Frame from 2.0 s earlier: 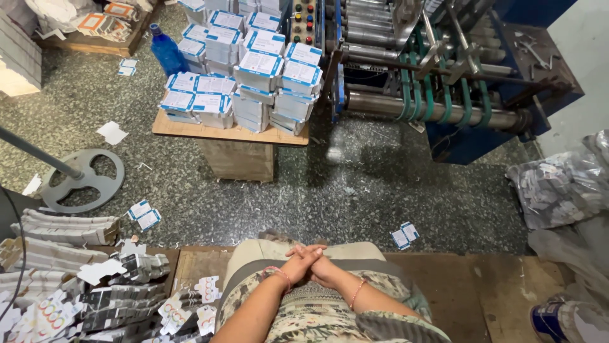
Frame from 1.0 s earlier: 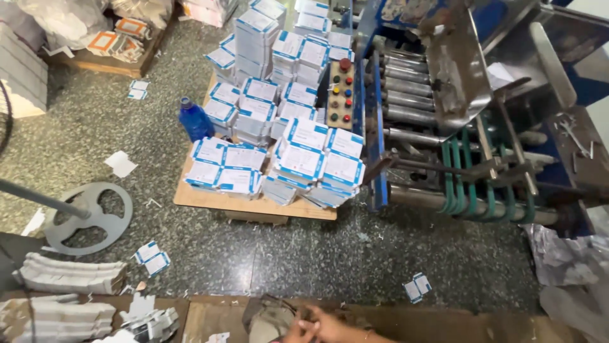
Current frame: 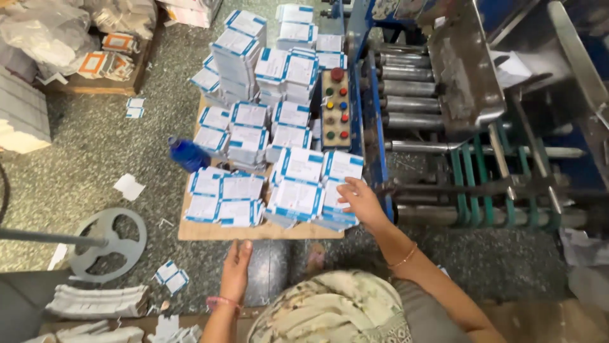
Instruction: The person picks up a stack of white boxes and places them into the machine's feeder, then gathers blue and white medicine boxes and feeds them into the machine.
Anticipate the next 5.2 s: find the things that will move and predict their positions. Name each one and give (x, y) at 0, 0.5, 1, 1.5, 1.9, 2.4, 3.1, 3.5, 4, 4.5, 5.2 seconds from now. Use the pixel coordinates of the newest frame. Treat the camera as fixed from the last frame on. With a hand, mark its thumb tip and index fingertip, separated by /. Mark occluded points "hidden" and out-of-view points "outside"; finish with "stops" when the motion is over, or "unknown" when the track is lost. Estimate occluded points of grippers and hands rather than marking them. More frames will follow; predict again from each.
stack of flat blue and white medicine cartons: (298, 183) (307, 174) (297, 155) (286, 158) (277, 154) (283, 142) (285, 145) (279, 131) (284, 117) (316, 139) (569, 2)
left hand: (249, 244)/(238, 241) (296, 149)/(284, 152) (294, 135)/(295, 146) (283, 134)/(287, 145) (269, 146)/(266, 143) (275, 161)/(275, 123) (281, 164)/(272, 107) (264, 148)/(268, 108) unknown
right hand: (341, 188)/(345, 178) (329, 152)/(330, 155) (305, 141)/(311, 149) (300, 142)/(302, 159) (288, 153)/(311, 144) (293, 165)/(304, 132) (292, 168)/(300, 143) (293, 147)/(298, 121) (321, 109)/(317, 107) (359, 133)/(343, 133) outside/(576, 4)

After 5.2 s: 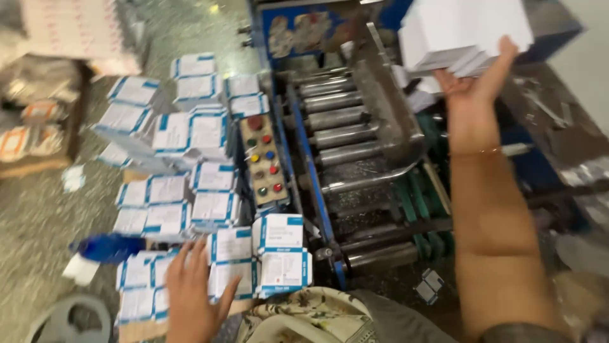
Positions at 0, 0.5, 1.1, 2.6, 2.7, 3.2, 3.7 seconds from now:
stack of flat blue and white medicine cartons: (463, 33) (445, 53) (439, 63) (420, 64) (416, 69) (420, 77) (420, 77)
left hand: (239, 277)/(209, 255) (310, 183)/(288, 156) (307, 184)/(281, 159) (258, 283)/(236, 256) (253, 298)/(230, 273) (234, 308)/(206, 283) (208, 303)/(187, 272)
right hand: (505, 38)/(475, 31) (478, 45)/(457, 51) (467, 54)/(447, 59) (441, 62)/(443, 64) (433, 62)/(438, 54) (302, 203)/(303, 193) (368, 206)/(373, 207)

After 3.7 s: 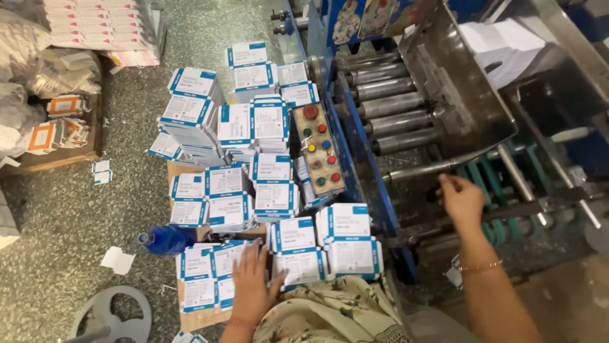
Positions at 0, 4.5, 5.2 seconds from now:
stack of flat blue and white medicine cartons: (229, 267) (209, 277) (283, 266)
left hand: (284, 273)/(263, 245) (197, 290)/(201, 268) (264, 282)/(282, 237)
right hand: (436, 178)/(438, 180) (405, 269)/(416, 235) (273, 287)/(297, 255)

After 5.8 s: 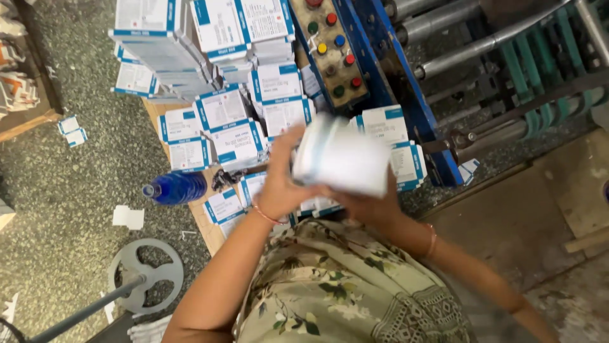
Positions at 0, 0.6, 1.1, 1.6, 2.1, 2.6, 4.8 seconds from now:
stack of flat blue and white medicine cartons: (343, 157) (306, 136) (320, 185) (337, 146) (403, 114) (380, 140) (316, 177)
left hand: (332, 202)/(310, 139) (258, 147)/(263, 131) (302, 153)/(297, 136) (297, 157)/(310, 155) (327, 219)/(320, 196) (302, 214)/(302, 204) (243, 212)/(231, 220)
right hand: (331, 190)/(344, 158) (352, 189)/(346, 162) (359, 226)/(360, 211) (340, 209)/(340, 180) (425, 136)/(410, 110) (404, 155)/(386, 132) (472, 102)/(460, 104)

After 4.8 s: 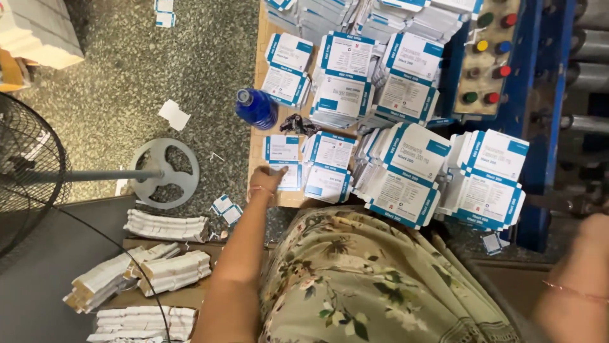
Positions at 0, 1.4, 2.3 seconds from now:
small stack of flat blue and white medicine cartons: (283, 162) (319, 177) (316, 167)
left hand: (283, 170)/(267, 172) (329, 171)/(341, 163) (323, 167)/(279, 150)
right hand: outside/(591, 171) (597, 191)/(577, 190) outside/(586, 182)

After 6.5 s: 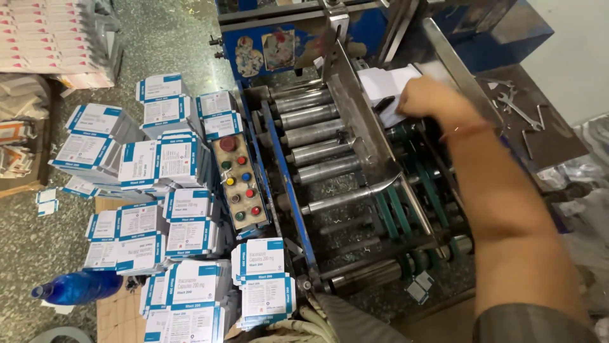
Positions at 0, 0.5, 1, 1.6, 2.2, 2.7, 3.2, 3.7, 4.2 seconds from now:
stack of flat blue and white medicine cartons: (192, 300) (192, 300) (192, 300) (191, 287) (165, 300) (170, 315) (164, 303) (158, 311) (160, 316)
right hand: (400, 113)/(405, 109) (375, 125)/(381, 121) unknown

